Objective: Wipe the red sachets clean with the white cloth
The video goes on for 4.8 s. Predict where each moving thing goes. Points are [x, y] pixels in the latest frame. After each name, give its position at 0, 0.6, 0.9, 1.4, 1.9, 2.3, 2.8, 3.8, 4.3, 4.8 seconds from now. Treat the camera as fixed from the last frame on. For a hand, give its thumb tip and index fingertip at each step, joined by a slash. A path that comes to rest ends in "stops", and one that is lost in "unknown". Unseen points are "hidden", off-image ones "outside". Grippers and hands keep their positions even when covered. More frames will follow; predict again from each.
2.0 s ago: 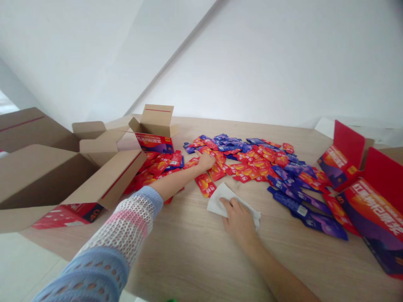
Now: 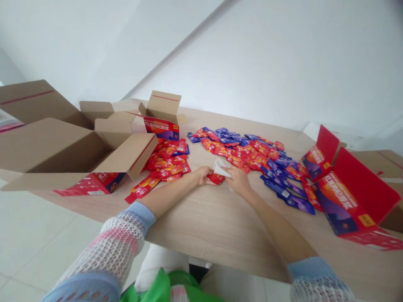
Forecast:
white cloth: [222, 169] [225, 166] [217, 167] [216, 169] [228, 171] [221, 173] [231, 173] [228, 171] [231, 171] [215, 182]
red sachet: [215, 178] [219, 178] [215, 179] [212, 175] [218, 178] [219, 180] [218, 178] [219, 179] [221, 179] [223, 172]
right hand: [226, 176]/[221, 167] [223, 171]/[224, 167] [219, 174]/[215, 167] [216, 176]/[218, 165] [227, 174]/[230, 166] [230, 181]/[223, 170] [238, 177]/[229, 171] [237, 180]/[227, 168] [239, 177]/[230, 171] [224, 187]/[212, 183]

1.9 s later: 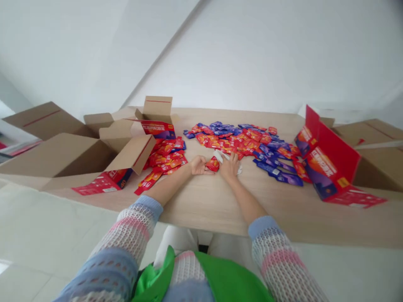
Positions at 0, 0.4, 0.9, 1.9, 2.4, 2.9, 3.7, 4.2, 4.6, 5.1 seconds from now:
white cloth: [222, 158] [215, 160] [225, 159] [221, 157] [225, 158] [210, 169] [212, 169] [222, 159] [213, 165] [228, 158]
right hand: [221, 160]/[223, 154] [224, 166]/[217, 157] [231, 162]/[223, 158] [231, 165]/[221, 155] [233, 162]/[225, 158] [219, 171]/[208, 170] [223, 172]/[210, 167] [231, 164]/[223, 156] [222, 169]/[211, 163] [233, 161]/[228, 158]

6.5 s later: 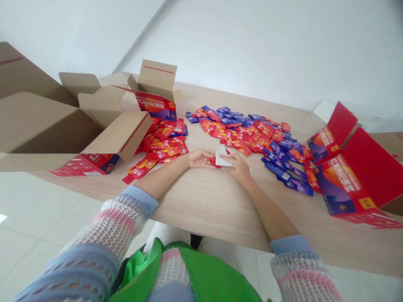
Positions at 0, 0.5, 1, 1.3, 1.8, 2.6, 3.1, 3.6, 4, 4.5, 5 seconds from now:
white cloth: [223, 157] [217, 163] [225, 154] [218, 162] [231, 151] [229, 153] [227, 152] [226, 155] [223, 154] [219, 162] [228, 152]
red sachet: [215, 160] [223, 155] [217, 160] [223, 154] [219, 160] [215, 158] [218, 161] [217, 162] [219, 163] [223, 153] [220, 161]
left hand: [213, 157]/[220, 157] [210, 162]/[219, 158] [213, 161]/[220, 158] [212, 163]/[220, 159] [215, 159]/[221, 159] [226, 178]/[224, 168] [226, 178]/[229, 170] [222, 179]/[219, 168] [219, 177]/[221, 167] [217, 178]/[217, 174] [215, 174]/[218, 167]
right hand: [233, 166]/[222, 154] [230, 169]/[216, 160] [235, 162]/[226, 152] [230, 167]/[217, 157] [239, 159]/[233, 149] [235, 162]/[230, 151] [230, 159]/[227, 151] [235, 163]/[226, 153] [232, 161]/[222, 153] [230, 166]/[218, 160] [235, 157]/[229, 152]

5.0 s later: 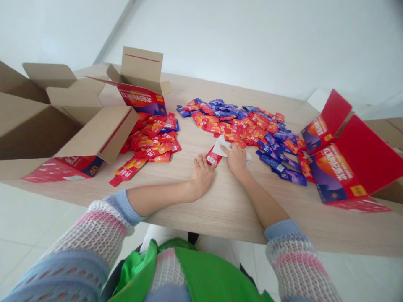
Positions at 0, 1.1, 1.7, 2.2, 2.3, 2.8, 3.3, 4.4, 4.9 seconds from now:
white cloth: [222, 147] [230, 143] [229, 146] [216, 154] [216, 156] [227, 145] [216, 150] [232, 144] [215, 158]
red sachet: [214, 157] [214, 149] [214, 150] [216, 142] [217, 144] [214, 151] hidden [213, 152] [213, 147]
left hand: [209, 170]/[212, 162] [209, 165]/[210, 164] [209, 166]/[209, 165] [209, 166]/[209, 167] [209, 166]/[209, 166] [210, 165]/[210, 164] [210, 165]/[211, 164] [211, 171]/[213, 168] [209, 174]/[209, 171]
right hand: [229, 151]/[223, 146] [239, 152]/[230, 143] [237, 150]/[230, 143] [227, 158]/[216, 152] [226, 158]/[215, 154] [237, 153]/[228, 142] [226, 155]/[215, 149] [242, 152]/[233, 144] [225, 162]/[213, 163]

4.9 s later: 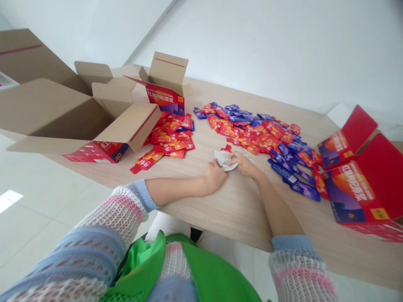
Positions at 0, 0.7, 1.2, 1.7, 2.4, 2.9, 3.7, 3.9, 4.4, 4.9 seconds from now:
white cloth: [226, 160] [243, 150] [243, 148] [244, 149] [242, 149] [224, 151] [227, 150] [226, 151] [238, 154] [235, 151]
red sachet: [226, 149] [227, 156] [230, 154] [227, 152] [223, 149] [223, 153] [223, 160] [222, 161] [224, 150] [229, 159]
left hand: [219, 175]/[219, 172] [221, 169]/[224, 169] [229, 163]/[225, 148] [224, 156]/[221, 146] [220, 155]/[215, 143] [222, 159]/[221, 146] [222, 156]/[220, 144] [221, 156]/[219, 145] [220, 154]/[223, 149] [225, 161]/[231, 162]
right hand: [236, 165]/[224, 165] [249, 156]/[242, 150] [250, 158]/[245, 148] [250, 158]/[247, 149] [249, 157]/[245, 149] [232, 156]/[224, 149] [234, 159]/[224, 151] [236, 161]/[224, 155] [243, 160]/[236, 154] [240, 159]/[234, 152]

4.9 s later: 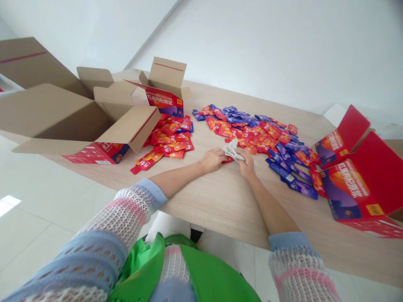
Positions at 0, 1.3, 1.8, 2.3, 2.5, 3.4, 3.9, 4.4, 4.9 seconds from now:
white cloth: [234, 151] [236, 151] [236, 151] [228, 153] [229, 153] [242, 149] [222, 158] [223, 157] [234, 153]
red sachet: hidden hidden hidden hidden [221, 130] [223, 159] [212, 159] [215, 161] [219, 159]
left hand: [224, 162]/[229, 162] [171, 125]/[170, 127] [176, 124]/[174, 127] [219, 143]/[221, 141] [223, 140]/[225, 129] [215, 168]/[215, 166] [220, 167]/[215, 156] [219, 170]/[218, 156] [217, 169]/[217, 153]
right hand: [239, 159]/[233, 152] [238, 157]/[235, 149] [239, 156]/[235, 149] [227, 160]/[226, 149] [230, 159]/[227, 149] [249, 155]/[248, 145] [223, 166]/[219, 156] [222, 161]/[222, 157] [233, 156]/[234, 153]

